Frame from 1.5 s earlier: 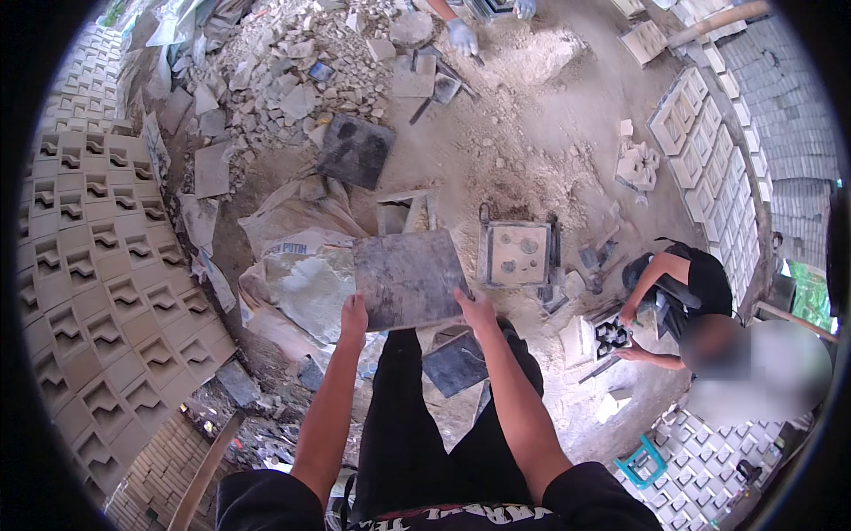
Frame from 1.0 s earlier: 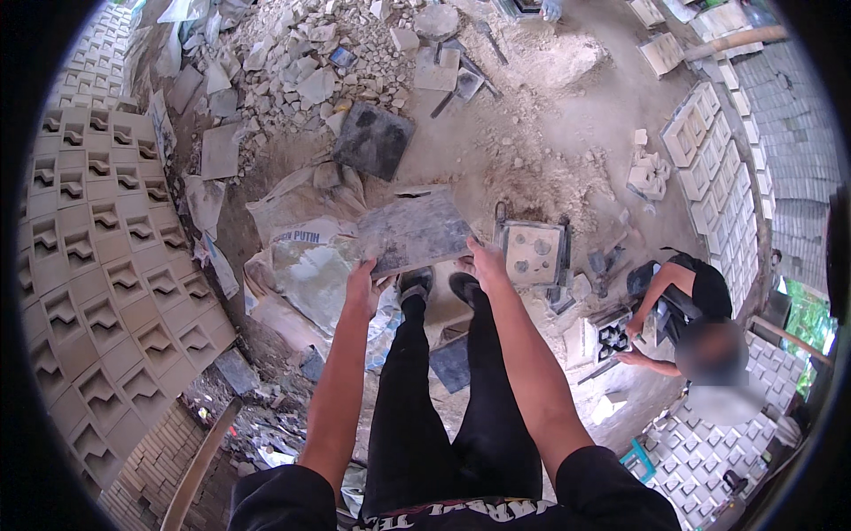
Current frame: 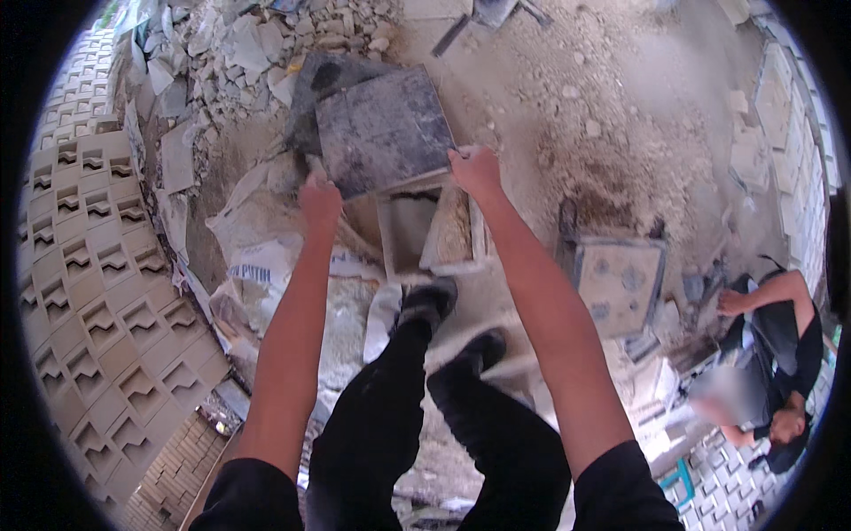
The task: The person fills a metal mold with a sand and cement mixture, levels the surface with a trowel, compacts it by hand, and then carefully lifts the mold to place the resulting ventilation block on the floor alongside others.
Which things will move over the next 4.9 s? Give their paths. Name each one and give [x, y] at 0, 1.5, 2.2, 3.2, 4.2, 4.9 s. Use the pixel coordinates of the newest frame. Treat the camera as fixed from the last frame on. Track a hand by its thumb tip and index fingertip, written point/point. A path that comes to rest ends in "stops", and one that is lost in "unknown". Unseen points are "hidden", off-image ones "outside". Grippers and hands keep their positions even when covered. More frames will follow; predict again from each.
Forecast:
dark gray square board: [384, 131] [405, 149] stops
flat metal trowel: [496, 11] [521, 115] stops
left hand: [335, 169]/[320, 158] [522, 175]/[506, 178] [566, 124]/[567, 130] [653, 254]/[653, 252] [633, 201]/[636, 198] [624, 238]/[628, 218]
right hand: [442, 149]/[452, 155] [606, 151]/[632, 144] [584, 129]/[594, 141] [662, 272]/[664, 261] [586, 241]/[609, 223] [597, 254]/[624, 232]

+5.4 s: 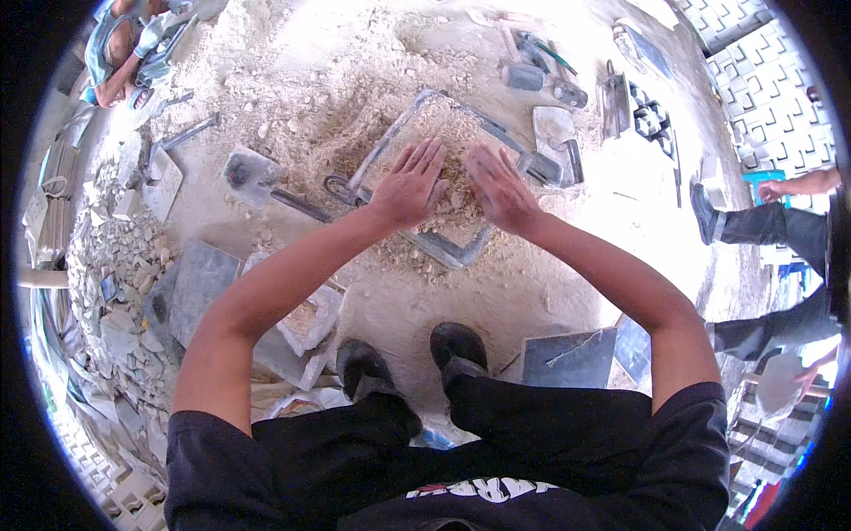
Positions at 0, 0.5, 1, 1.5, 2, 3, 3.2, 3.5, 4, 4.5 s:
left hand: [443, 178]/[440, 145] [383, 102]/[390, 91] [348, 117]/[353, 112] [432, 172]/[420, 134] [431, 155]/[429, 126] [428, 156]/[427, 145] [425, 144]/[426, 131] [432, 141]/[434, 136] [426, 133]/[423, 128] [443, 147]/[435, 144]
right hand: [471, 187]/[467, 154] [404, 191]/[404, 148] [377, 193]/[372, 149] [446, 181]/[441, 151] [446, 176]/[444, 136] [454, 142]/[455, 138] [455, 140]/[462, 141] [441, 125]/[435, 119] [448, 126]/[443, 123] [469, 137]/[472, 143]

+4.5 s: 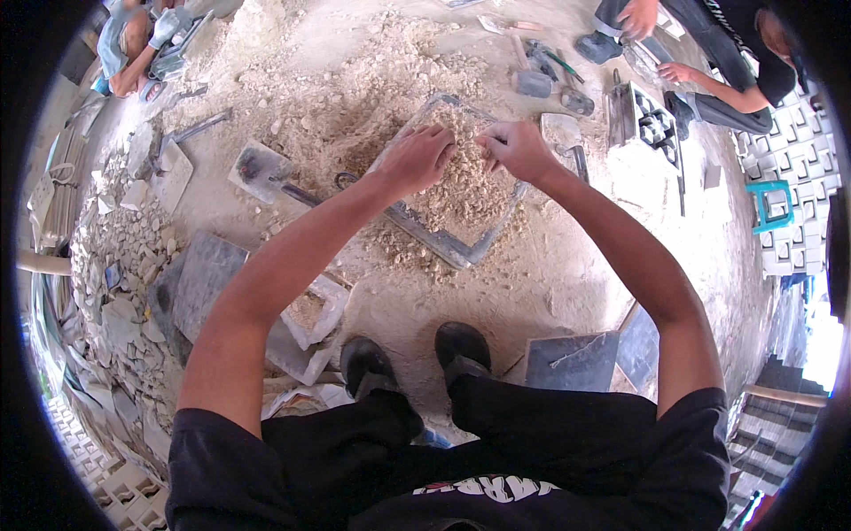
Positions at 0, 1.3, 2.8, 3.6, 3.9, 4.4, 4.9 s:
left hand: [452, 148]/[445, 145] [449, 175]/[453, 154] [460, 145]/[446, 144] [453, 162]/[455, 154] [447, 159]/[454, 153] [443, 171]/[445, 155] [427, 173]/[430, 164]
right hand: [478, 139]/[480, 145] [462, 191]/[458, 167] [471, 139]/[478, 144] [516, 145]/[520, 142] [504, 141]/[517, 151] [447, 149]/[449, 136] [453, 173]/[449, 168]

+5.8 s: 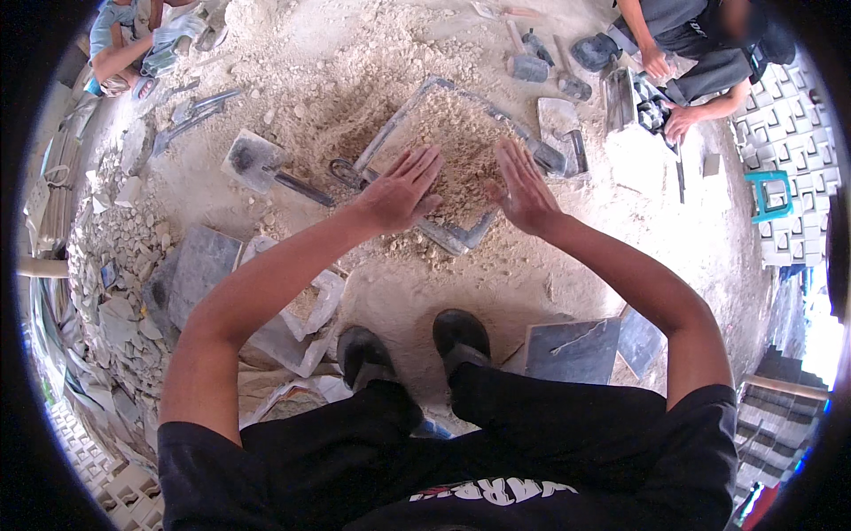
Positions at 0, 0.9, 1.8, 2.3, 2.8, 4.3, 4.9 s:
left hand: [435, 196]/[439, 156] [400, 154]/[403, 119] [406, 141]/[403, 116] [391, 162]/[397, 144] [393, 160]/[393, 150] [385, 156]/[385, 143] [402, 132]/[396, 121]
right hand: [481, 193]/[488, 149] [429, 135]/[445, 99] [422, 137]/[419, 104] [432, 111]/[427, 98] [422, 110]/[434, 107] [408, 141]/[403, 131] [431, 118]/[441, 114]

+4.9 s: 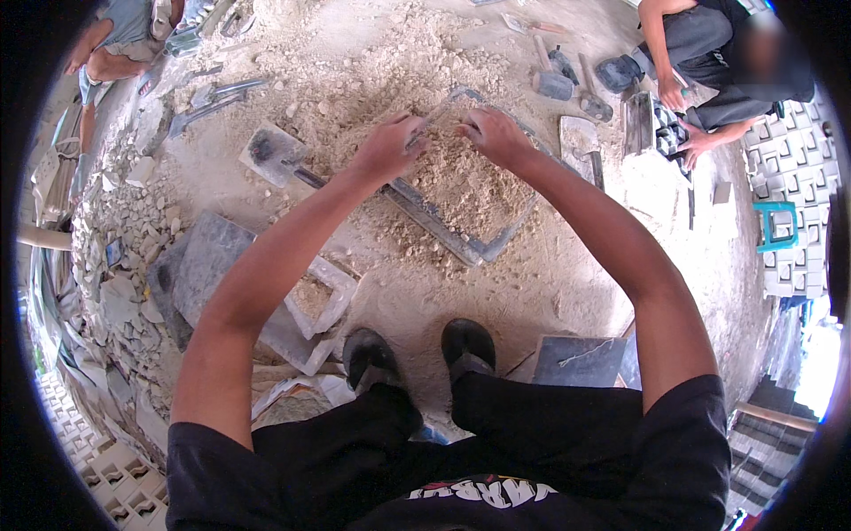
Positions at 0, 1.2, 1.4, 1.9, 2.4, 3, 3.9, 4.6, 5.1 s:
flat metal trowel: [278, 158] [278, 158] [278, 158] [278, 158] [278, 158] [279, 161] [447, 83] [483, 88] [478, 97]
left hand: [430, 140]/[424, 128] [463, 142]/[450, 140] [479, 164]/[477, 137] [440, 178]/[451, 142] [371, 133]/[373, 119] [246, 150]/[232, 145] [406, 179]/[401, 131] [423, 202]/[439, 168] [435, 172]/[436, 130]
right hand: [459, 128]/[469, 125] [521, 135]/[532, 131] [512, 162]/[528, 130] [444, 213]/[450, 163] [425, 209]/[418, 197] [309, 179]/[315, 164] [473, 80]/[517, 83] [510, 99]/[547, 116] [510, 106]/[544, 123]

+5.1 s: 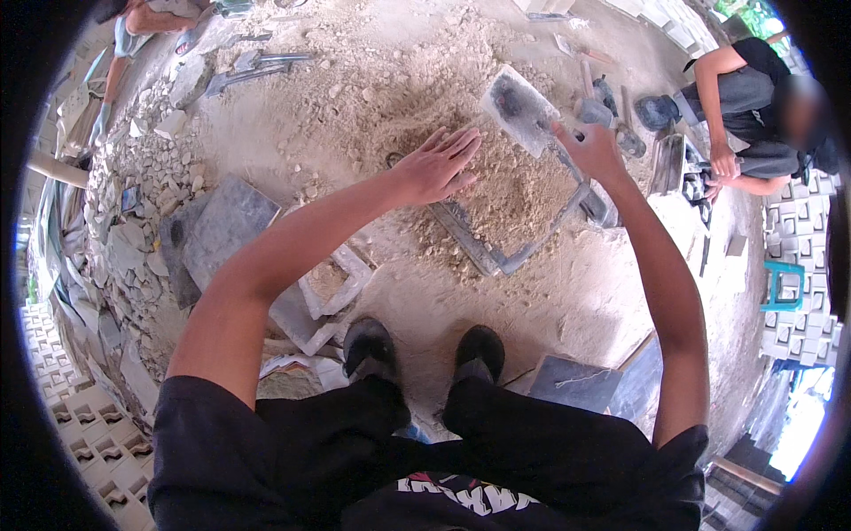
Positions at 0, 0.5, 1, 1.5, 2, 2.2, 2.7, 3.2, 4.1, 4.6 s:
flat metal trowel: [525, 113] [480, 147] [526, 108] [518, 107] [470, 159] [518, 134] [534, 110] [530, 126] [510, 132] [489, 133]
left hand: [471, 178]/[478, 138] [440, 167]/[454, 129] [440, 208]/[461, 173] [448, 197]/[465, 159] [447, 213]/[453, 168] [503, 174]/[505, 137] [506, 137]/[511, 105] [508, 144]/[510, 117] [509, 160]/[512, 128] [499, 146]/[503, 115]
right hand: [553, 128]/[582, 150] [513, 134]/[541, 134] [554, 111]/[575, 118] [540, 122]/[570, 132] [493, 167]/[515, 156] [542, 145]/[564, 147] [549, 122]/[574, 132] [541, 136]/[567, 145] [527, 145]/[552, 153] [511, 154]/[512, 151]

